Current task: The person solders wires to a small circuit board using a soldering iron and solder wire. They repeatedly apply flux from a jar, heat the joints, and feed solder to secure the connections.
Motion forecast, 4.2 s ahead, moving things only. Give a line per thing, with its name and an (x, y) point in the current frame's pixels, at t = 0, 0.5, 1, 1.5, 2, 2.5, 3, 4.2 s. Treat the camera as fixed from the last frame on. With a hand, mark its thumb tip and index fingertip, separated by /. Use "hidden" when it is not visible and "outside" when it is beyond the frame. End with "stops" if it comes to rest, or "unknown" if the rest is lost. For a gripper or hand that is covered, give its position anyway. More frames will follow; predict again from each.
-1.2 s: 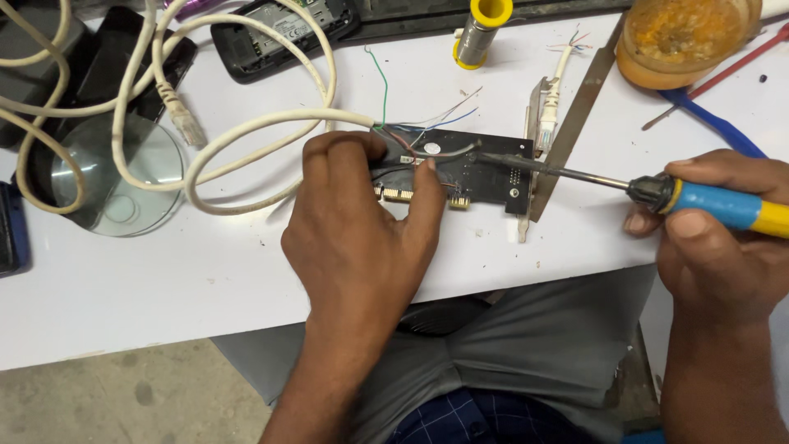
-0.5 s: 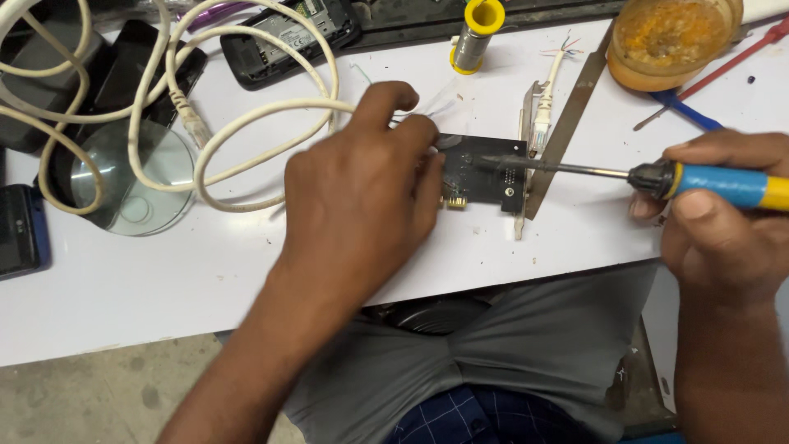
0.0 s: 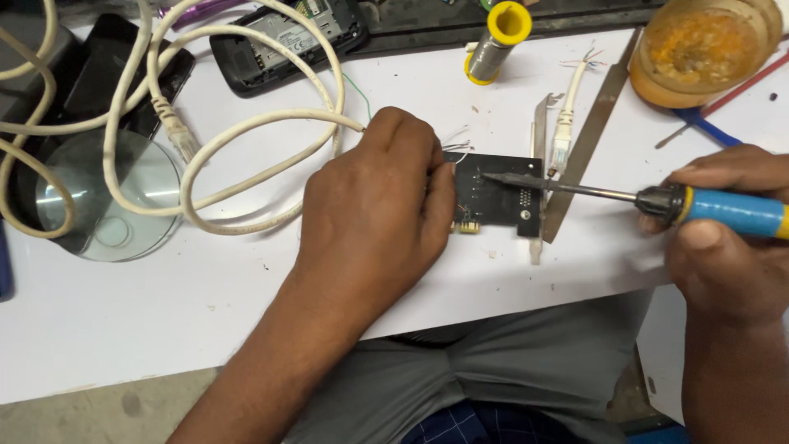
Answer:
blue and yellow soldering iron: (684, 203) (677, 210) (675, 215) (678, 213) (681, 216) (682, 216) (681, 216) (675, 218)
right hand: (688, 220)/(692, 186) (681, 228)/(685, 188) (675, 230)/(688, 198) (676, 224)/(689, 198) (689, 230)/(692, 200) (686, 228)/(690, 196) (686, 229)/(690, 199) (680, 233)/(693, 207)

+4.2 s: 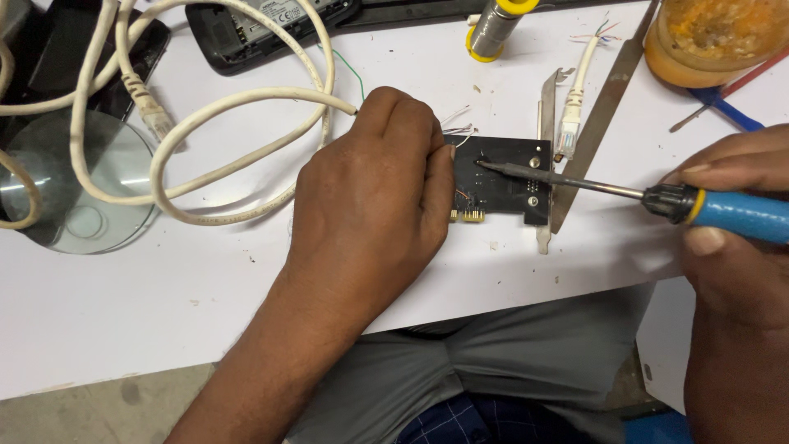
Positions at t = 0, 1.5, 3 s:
right hand: (691, 220)/(706, 193) (700, 210)/(688, 173) (704, 224)/(702, 187)

